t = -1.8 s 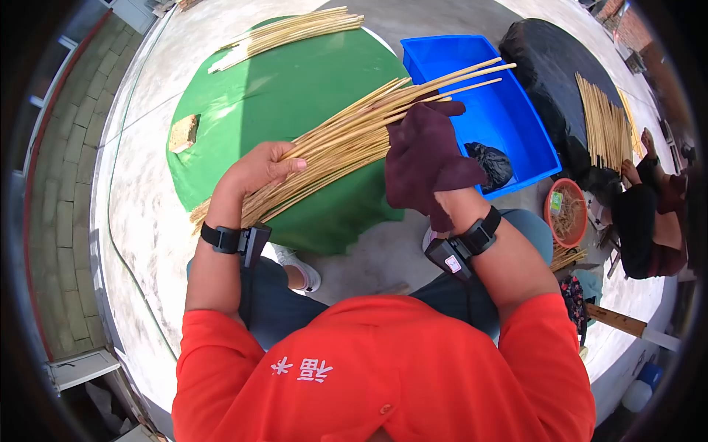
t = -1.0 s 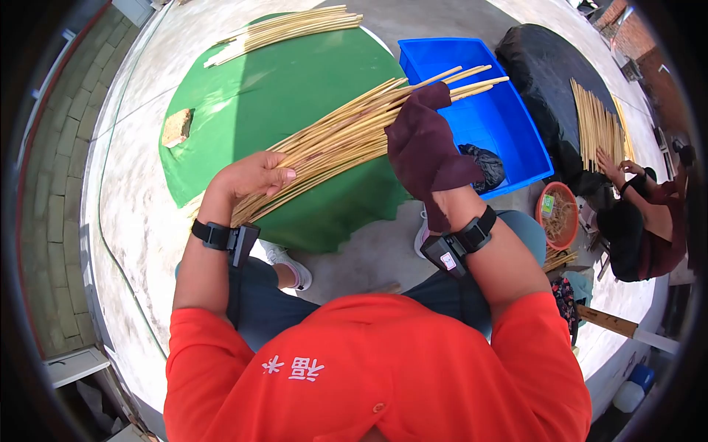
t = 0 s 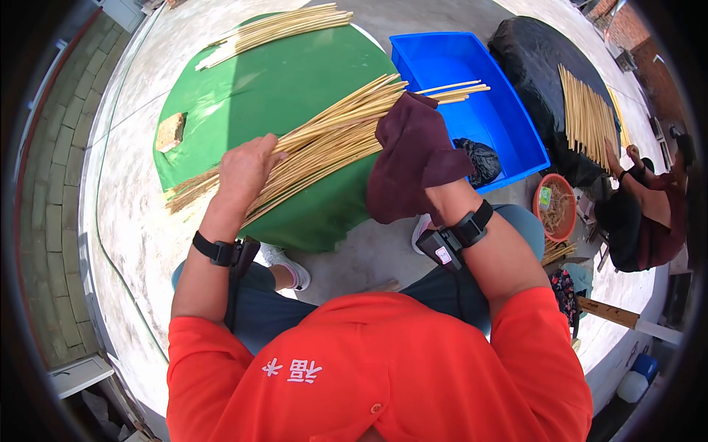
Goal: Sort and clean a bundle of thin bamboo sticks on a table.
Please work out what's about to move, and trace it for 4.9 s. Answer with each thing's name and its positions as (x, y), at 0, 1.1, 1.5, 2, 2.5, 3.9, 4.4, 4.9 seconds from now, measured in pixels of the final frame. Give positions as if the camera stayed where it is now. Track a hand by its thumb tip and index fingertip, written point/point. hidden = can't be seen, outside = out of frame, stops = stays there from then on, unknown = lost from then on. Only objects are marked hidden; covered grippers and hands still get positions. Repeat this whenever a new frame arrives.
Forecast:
maroon cloth: (412, 157) (396, 151) (371, 166) (394, 160) (481, 122) (378, 190) (384, 193) (385, 187)
small bunch of thin bamboo sticks: (330, 126) (324, 123) (336, 148) (340, 143) (255, 128) hidden hidden hidden
large pile of thin bamboo sticks: (315, 158) (315, 158) (315, 158) (315, 158) (315, 158) (302, 148) (300, 143) (283, 120)
left hand: (284, 151)/(265, 147) (292, 155)/(282, 171) (328, 171)/(313, 156) (315, 169)/(300, 162) (225, 163)/(213, 167) (275, 144)/(266, 130) (318, 179)/(303, 140) (288, 146)/(277, 114)
right hand: (405, 128)/(405, 126) (383, 131)/(384, 117) (340, 156)/(347, 142) (388, 116)/(387, 118) (482, 77)/(482, 82) (340, 184)/(349, 200) (348, 184)/(347, 199) (348, 181)/(353, 198)

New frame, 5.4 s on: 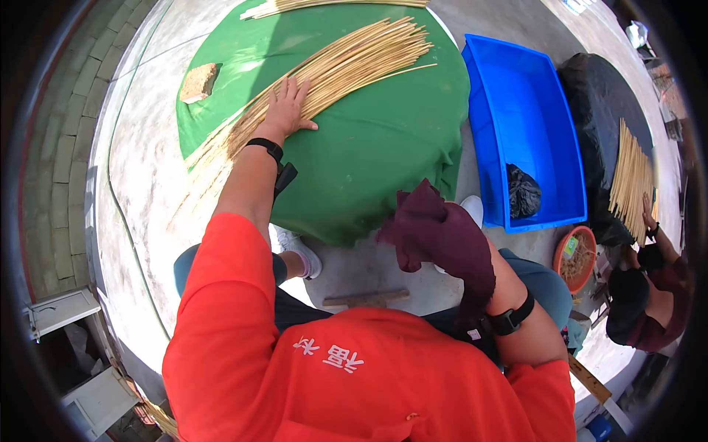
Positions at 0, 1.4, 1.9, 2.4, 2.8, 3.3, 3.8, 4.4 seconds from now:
maroon cloth: (439, 235) (554, 279) hidden hidden hidden hidden hidden hidden
large pile of thin bamboo sticks: (308, 84) (309, 90) (309, 90) (309, 90) (309, 90) (279, 108) (290, 111) (285, 120)
left hand: (317, 123)/(308, 78) (267, 108)/(273, 91) (217, 111)/(223, 95) (242, 124)/(256, 110) (266, 143)/(281, 131) (268, 153)/(286, 146) (350, 207)/(354, 204) (367, 225)/(365, 218)
right hand: (402, 219)/(403, 236) (555, 251)/(557, 250) (562, 213)/(557, 211) (321, 120)/(323, 105) (259, 158)/(266, 160) (270, 134)/(274, 123) (307, 144)/(308, 112) (337, 151)/(330, 126)

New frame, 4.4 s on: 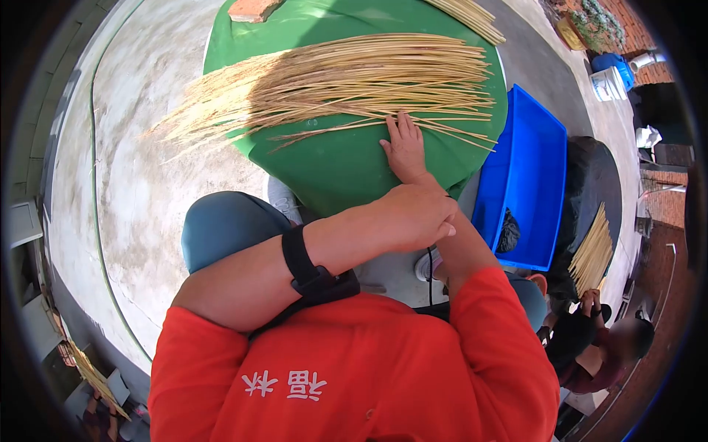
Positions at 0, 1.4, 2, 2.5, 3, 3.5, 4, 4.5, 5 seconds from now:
large pile of thin bamboo sticks: (332, 83) (325, 82) (327, 74) (314, 80) (311, 81) (288, 75) stops
thick bundle of thin bamboo sticks: hidden hidden hidden hidden (337, 102) (335, 103) (337, 102) (333, 109) (323, 119)
left hand: (446, 230)/(439, 221) (425, 239)/(416, 224) (421, 241)/(413, 224) (419, 240)/(409, 221) (417, 243)/(406, 223) (413, 241)/(404, 225) stops
right hand: (383, 138)/(390, 112) (383, 104)/(385, 71) (344, 100)/(348, 75) (371, 110)/(377, 80) (383, 109)/(385, 79) (389, 111)/(384, 89) (389, 110)/(383, 89) (388, 110)/(382, 102) (388, 126)/(392, 110)

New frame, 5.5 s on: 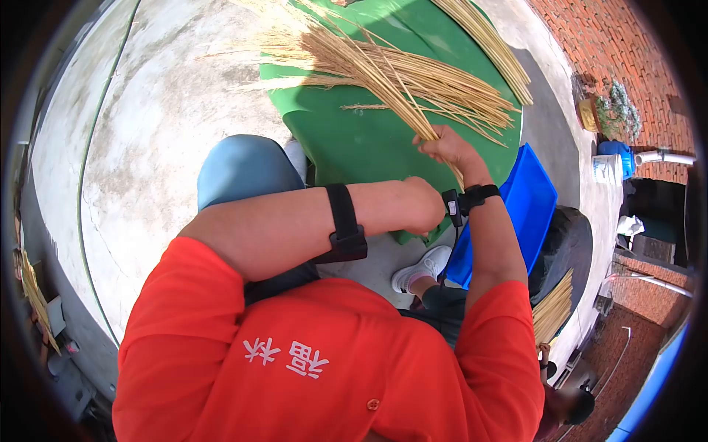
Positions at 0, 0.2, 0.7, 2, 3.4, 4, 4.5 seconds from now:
thick bundle of thin bamboo sticks: (382, 86) (370, 130) (366, 135) (363, 127) (441, 99) (528, 106) (632, 136)
left hand: (417, 229)/(412, 222) (416, 229)/(410, 220) (418, 221)/(411, 211) (405, 215)/(406, 214) (387, 101)/(395, 74) (410, 56)/(362, 23) (531, 193)/(546, 124)
right hand: (419, 147)/(416, 142) (415, 154)/(409, 150) (416, 148)/(412, 133) (419, 124)/(415, 116) (479, 195)/(470, 184) (522, 173)/(521, 163) (618, 109)/(616, 103)

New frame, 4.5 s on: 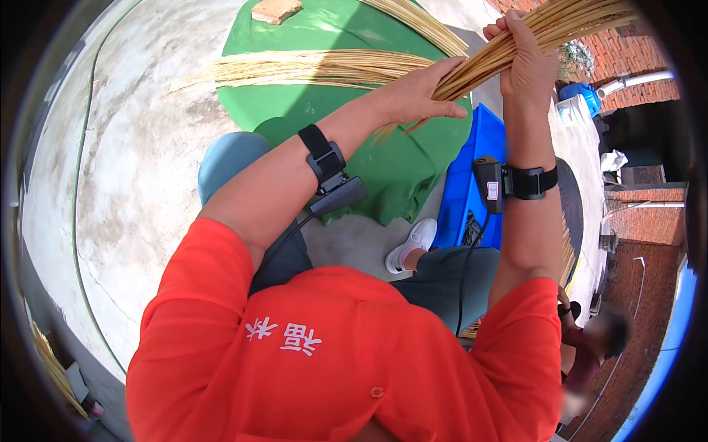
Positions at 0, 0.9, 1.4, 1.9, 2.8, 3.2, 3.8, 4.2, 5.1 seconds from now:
thick bundle of thin bamboo sticks: (537, 33) (494, 81) (518, 124) (520, 134) (412, 71) (379, 67) (370, 52) (370, 60) (371, 61)
left hand: (464, 116)/(461, 60) (437, 147)/(446, 96) (439, 182)/(434, 172) (440, 205)/(440, 189) (439, 92)/(432, 96) (394, 44)/(386, 44) (393, 46)/(398, 50) (404, 64)/(411, 72) (402, 60)/(401, 73)
right hand: (512, 16)/(512, 14) (436, 100)/(439, 97) (498, 114)/(493, 111) (509, 125)/(501, 136) (398, 165)/(406, 149) (439, 160)/(447, 152) (435, 174)/(452, 149) (426, 167)/(439, 144) (421, 165)/(432, 148)

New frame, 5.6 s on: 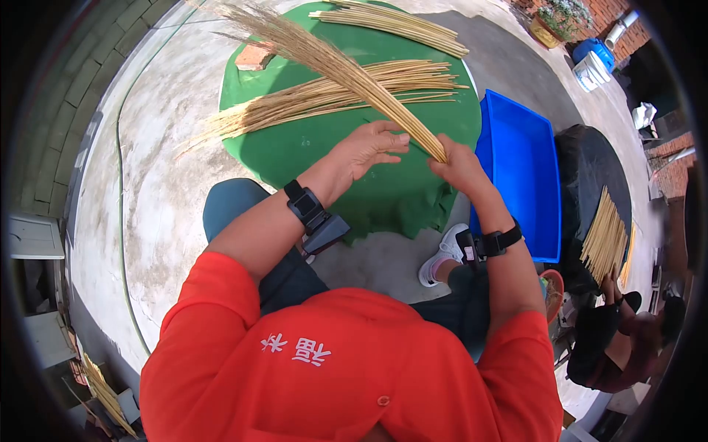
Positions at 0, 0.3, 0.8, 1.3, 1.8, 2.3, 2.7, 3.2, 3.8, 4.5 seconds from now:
thick bundle of thin bamboo sticks: (371, 91) (400, 143) (397, 157) (417, 137) (429, 150) (431, 152) (429, 157) (420, 139) (363, 157) (366, 129)
left hand: (397, 119)/(398, 118) (413, 159)/(424, 133) (368, 163)/(377, 149) (366, 170)/(366, 161) (374, 181)/(376, 173) (375, 183)/(372, 183) (379, 190)/(375, 185) (379, 167)/(376, 158) (400, 167)/(403, 161) (372, 122)/(374, 112)
right hand: (431, 159)/(438, 148) (435, 159)/(438, 153) (440, 161)/(441, 156) (475, 145)/(471, 146) (470, 139)/(473, 130) (478, 141)/(476, 125) (484, 135)/(482, 127) (463, 149)/(456, 137) (431, 180)/(434, 169) (423, 169)/(437, 159)

